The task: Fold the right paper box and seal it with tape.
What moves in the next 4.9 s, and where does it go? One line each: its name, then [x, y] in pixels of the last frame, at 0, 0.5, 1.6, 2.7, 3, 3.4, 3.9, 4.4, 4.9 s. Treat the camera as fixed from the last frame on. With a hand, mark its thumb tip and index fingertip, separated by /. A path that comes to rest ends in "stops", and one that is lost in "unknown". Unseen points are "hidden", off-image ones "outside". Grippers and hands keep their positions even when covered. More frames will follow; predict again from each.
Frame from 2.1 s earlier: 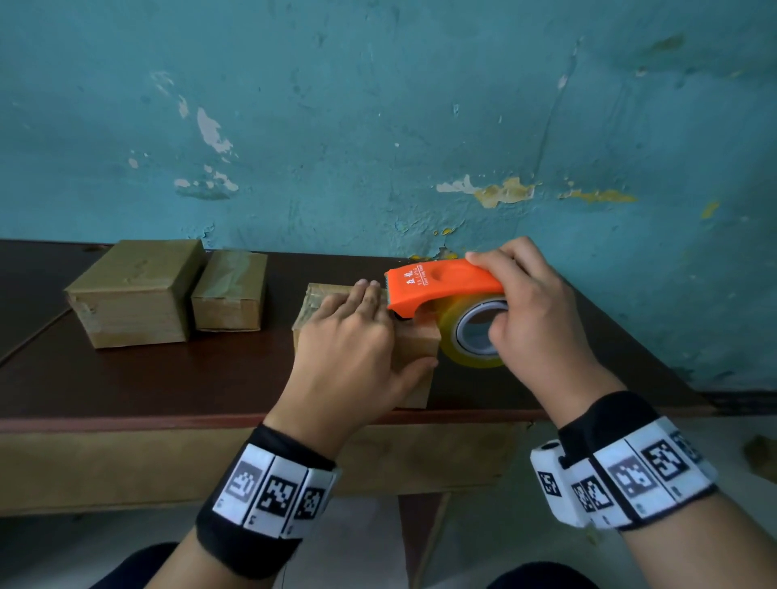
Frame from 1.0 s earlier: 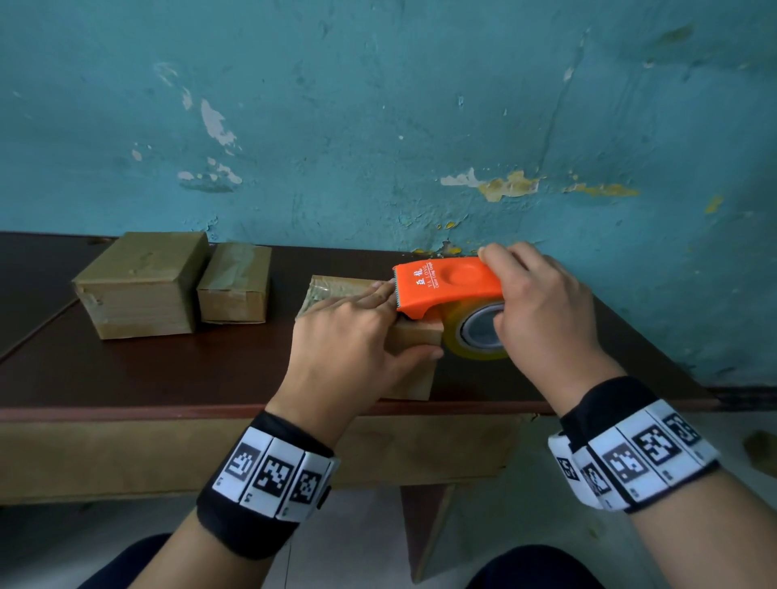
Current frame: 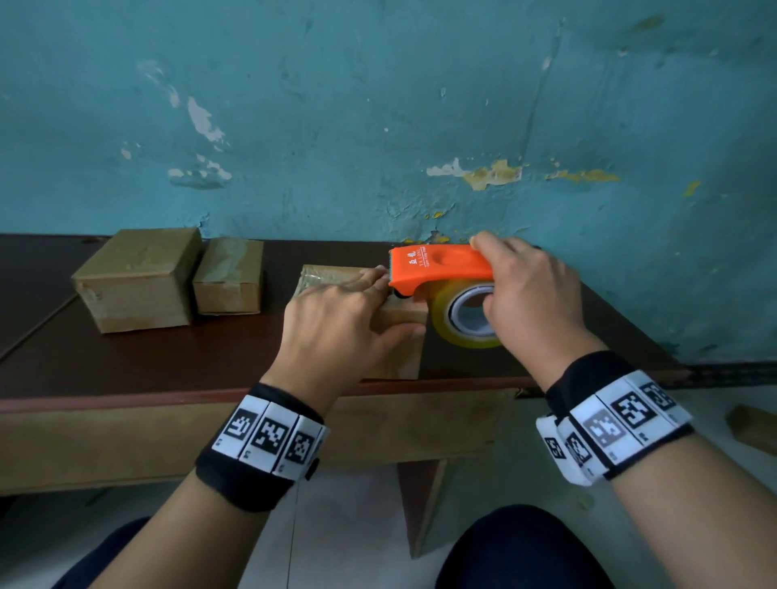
orange tape dispenser with yellowish tape roll: [452, 291] [459, 292] [458, 291] [464, 316] [463, 324] [474, 323] stops
medium cardboard box: [362, 321] [362, 321] [348, 315] stops
left hand: [417, 330]/[386, 292] [417, 323]/[385, 289] [427, 335]/[380, 283] [407, 325]/[379, 285] [407, 324]/[379, 288] [379, 308]/[382, 281] [333, 307]/[286, 263] [310, 321]/[303, 288] [307, 322]/[301, 294]
right hand: [503, 285]/[483, 251] [506, 291]/[486, 252] [511, 267]/[489, 258] [461, 298]/[497, 318] [464, 296]/[499, 295] [379, 296]/[374, 276] [384, 292]/[396, 267] [373, 302]/[400, 272] [359, 321]/[402, 280]

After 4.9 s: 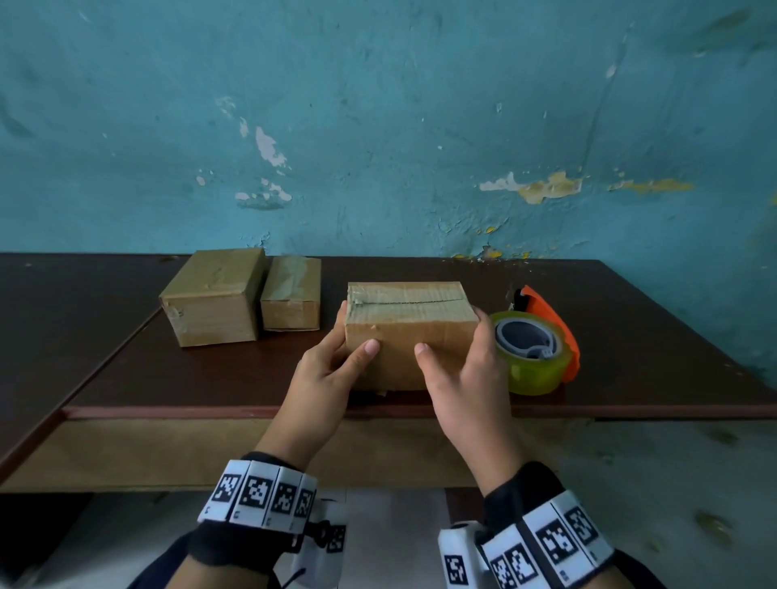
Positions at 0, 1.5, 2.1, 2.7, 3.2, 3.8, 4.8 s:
medium cardboard box: [408, 334] [407, 304] [411, 287] stops
small flat cardboard box: [291, 294] [291, 294] [291, 294] [284, 290] [292, 292] [298, 294] [306, 313]
left hand: [371, 342]/[363, 314] [394, 375]/[366, 313] [321, 338]/[326, 348] [252, 352]/[260, 362] [260, 354]/[270, 364] [295, 340]/[272, 302] [281, 344]/[282, 286]
right hand: [422, 343]/[464, 301] [415, 310]/[427, 286] [306, 313]/[303, 254] [251, 293]/[291, 288] [268, 284]/[304, 287] [315, 308]/[317, 311] [351, 321]/[346, 310]

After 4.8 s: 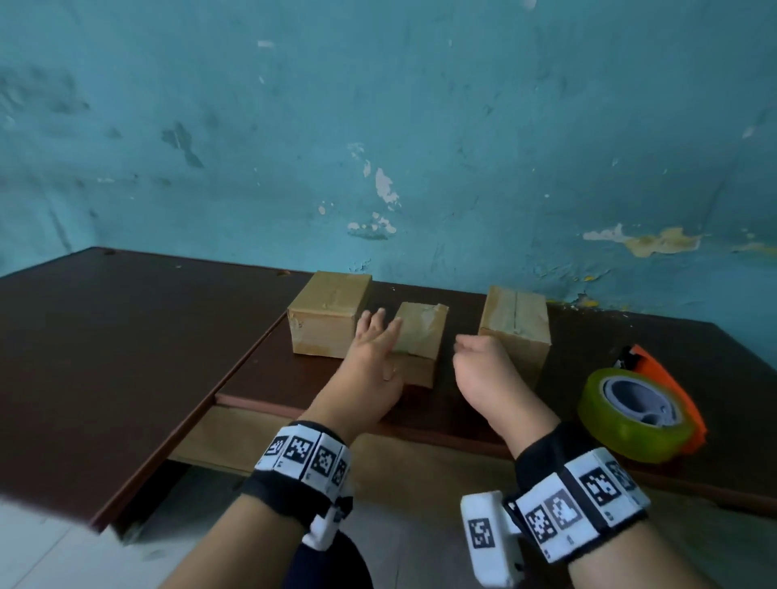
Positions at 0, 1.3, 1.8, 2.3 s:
medium cardboard box: [516, 330] [489, 345] [495, 340] [509, 338]
small flat cardboard box: [416, 342] [423, 344] [431, 334] [446, 333]
large cardboard box: [329, 313] [368, 324] [377, 312] [394, 314]
left hand: [394, 368]/[399, 316] [343, 308]/[343, 325] [364, 307]/[371, 311] [373, 285]/[385, 310]
right hand: [459, 356]/[451, 344] [524, 330]/[523, 343] [535, 333]/[517, 343] [544, 329]/[542, 341]

